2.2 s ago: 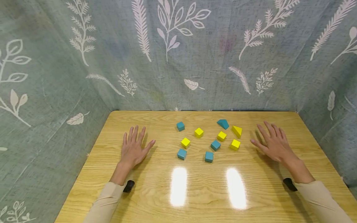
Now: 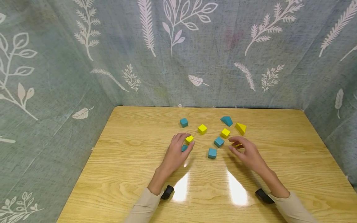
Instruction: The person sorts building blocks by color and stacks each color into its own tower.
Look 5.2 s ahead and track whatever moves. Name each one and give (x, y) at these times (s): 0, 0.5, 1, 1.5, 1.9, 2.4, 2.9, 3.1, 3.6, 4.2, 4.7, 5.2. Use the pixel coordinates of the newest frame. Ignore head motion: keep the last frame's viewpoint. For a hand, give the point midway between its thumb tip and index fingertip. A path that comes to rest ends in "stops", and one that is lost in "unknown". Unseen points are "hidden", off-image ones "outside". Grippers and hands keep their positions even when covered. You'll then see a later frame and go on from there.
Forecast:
blue cube: (213, 153) (213, 153) (212, 153) (211, 155) (211, 157) (208, 162) (203, 164) (200, 165) (192, 165) (182, 165) stops
left hand: (189, 140) (201, 145) (207, 151) (206, 154) (205, 157) (205, 164) (199, 166) (196, 167) (188, 168) (179, 167) stops
right hand: (226, 144) (217, 150) (211, 153) (209, 155) (208, 159) (205, 164) (199, 167) (197, 168) (188, 169) (178, 168) (178, 166) (178, 150)

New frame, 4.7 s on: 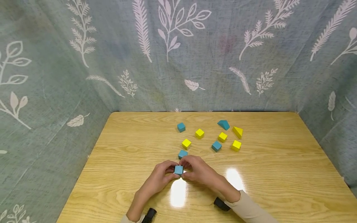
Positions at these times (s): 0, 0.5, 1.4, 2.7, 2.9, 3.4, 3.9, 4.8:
blue cube: (182, 154) (183, 154) (190, 162) (187, 168) stops
right hand: (176, 172) (176, 155) (185, 163) (183, 169) (187, 164) (202, 150) (210, 146) (206, 150)

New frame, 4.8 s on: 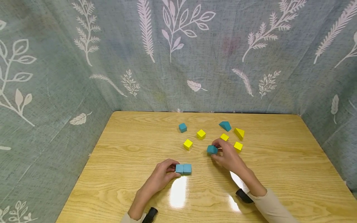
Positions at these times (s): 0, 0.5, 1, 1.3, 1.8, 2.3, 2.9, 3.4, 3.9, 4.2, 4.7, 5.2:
blue cube: (212, 150) (203, 153) (193, 158) (187, 163) (180, 166) stops
right hand: (208, 151) (198, 156) (188, 161) (182, 166) (176, 169) (174, 169) (176, 163) (180, 145) (179, 135) (179, 129) stops

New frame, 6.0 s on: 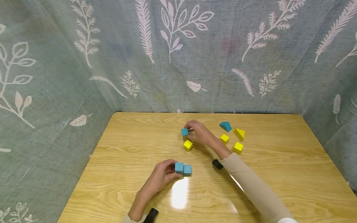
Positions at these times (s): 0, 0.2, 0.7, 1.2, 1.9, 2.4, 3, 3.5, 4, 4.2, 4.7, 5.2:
blue cube: (185, 132) (185, 133) (188, 140) (190, 150) (189, 164) (188, 166) stops
right hand: (181, 133) (182, 135) (184, 142) (187, 152) (184, 168) (183, 170) (184, 168) (194, 156) (203, 144) (207, 139) (215, 130) (220, 124)

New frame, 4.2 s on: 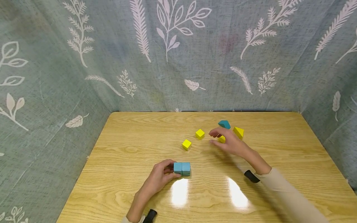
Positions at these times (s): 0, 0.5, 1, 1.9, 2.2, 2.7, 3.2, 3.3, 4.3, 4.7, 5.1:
blue triangular block: (224, 124) (224, 124) (224, 123) (223, 124) (222, 125) (218, 131) (211, 139) (209, 141) (190, 158) (183, 163) (181, 165)
right hand: (206, 139) (214, 129) (219, 123) (220, 125) (219, 126) (215, 132) (208, 140) (207, 142) (186, 159) (178, 165) (176, 166)

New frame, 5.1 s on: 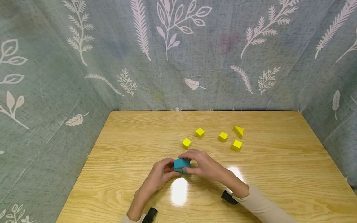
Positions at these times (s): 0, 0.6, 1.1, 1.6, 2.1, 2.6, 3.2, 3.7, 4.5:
left hand: (176, 170) (176, 170) (176, 170) (175, 169) (182, 163) (201, 161) (217, 161) (223, 157) (231, 145)
right hand: (176, 165) (181, 169) (179, 166) (180, 166) (194, 163) (209, 161) (224, 157) (231, 152) (235, 145)

